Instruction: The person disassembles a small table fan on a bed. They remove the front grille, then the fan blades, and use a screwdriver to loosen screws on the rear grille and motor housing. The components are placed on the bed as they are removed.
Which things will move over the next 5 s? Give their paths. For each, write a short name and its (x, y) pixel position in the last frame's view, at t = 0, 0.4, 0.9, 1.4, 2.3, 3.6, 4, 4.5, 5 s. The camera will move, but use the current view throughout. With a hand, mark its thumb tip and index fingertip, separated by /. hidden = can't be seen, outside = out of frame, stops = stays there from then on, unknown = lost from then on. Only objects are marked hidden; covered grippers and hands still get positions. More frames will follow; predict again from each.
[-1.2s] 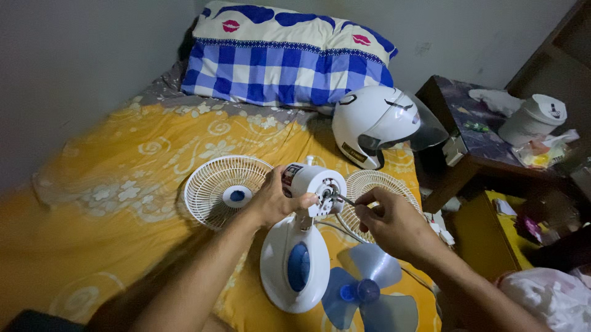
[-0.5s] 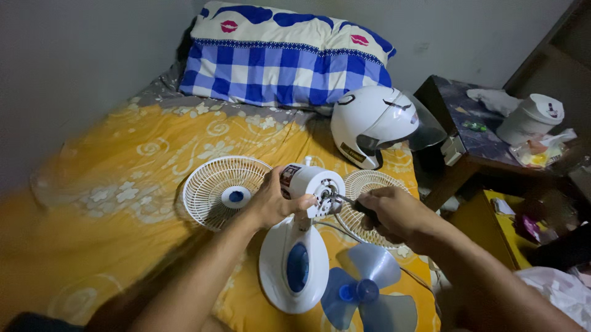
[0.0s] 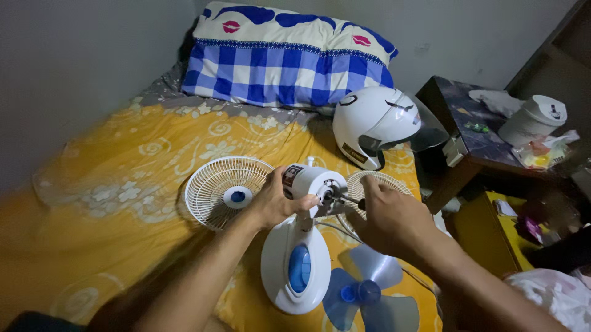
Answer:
white table fan body with motor housing and base: (300, 231) (300, 230) (300, 230) (299, 230) (302, 229) (298, 226) (288, 220) stops
black-handled screwdriver: (358, 203) (356, 202) (359, 202) (358, 229) (354, 228) (323, 236) stops
left hand: (314, 205)/(285, 167) (314, 204)/(286, 167) (313, 203)/(284, 166) (309, 199)/(284, 168) (301, 193)/(288, 170) (283, 181)/(280, 156) (291, 197)/(271, 153) (297, 193)/(258, 159) (301, 195)/(281, 162)
right hand: (348, 209)/(370, 191) (361, 212)/(351, 189) (355, 202)/(341, 193) (363, 232)/(350, 221) (351, 216)/(355, 204) (299, 204)/(326, 163) (324, 198)/(322, 154) (321, 180)/(322, 150) (310, 200)/(320, 146)

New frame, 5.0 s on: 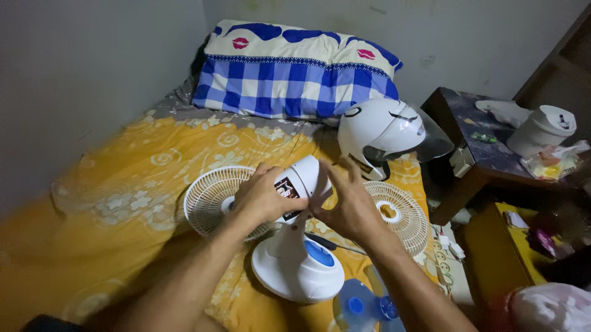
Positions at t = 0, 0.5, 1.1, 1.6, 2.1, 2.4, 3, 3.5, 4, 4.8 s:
white table fan body with motor housing and base: (296, 229) (296, 230) (300, 228) (298, 229) (302, 229) (304, 230) (302, 230) (316, 228) (317, 226) (310, 224)
left hand: (305, 205)/(286, 173) (301, 208)/(284, 173) (304, 209)/(290, 169) (310, 209)/(295, 175) (312, 209)/(297, 172) (316, 210)/(305, 171) (311, 212)/(305, 161) (276, 191)/(314, 167) (319, 190)/(296, 168) (303, 199)/(318, 165)
right hand: (314, 210)/(323, 157) (314, 200)/(310, 164) (314, 206)/(319, 165) (321, 202)/(320, 161) (320, 199)/(325, 162) (327, 197)/(327, 162) (330, 211)/(327, 160) (329, 212)/(324, 172) (314, 211)/(323, 176) (342, 198)/(341, 161)

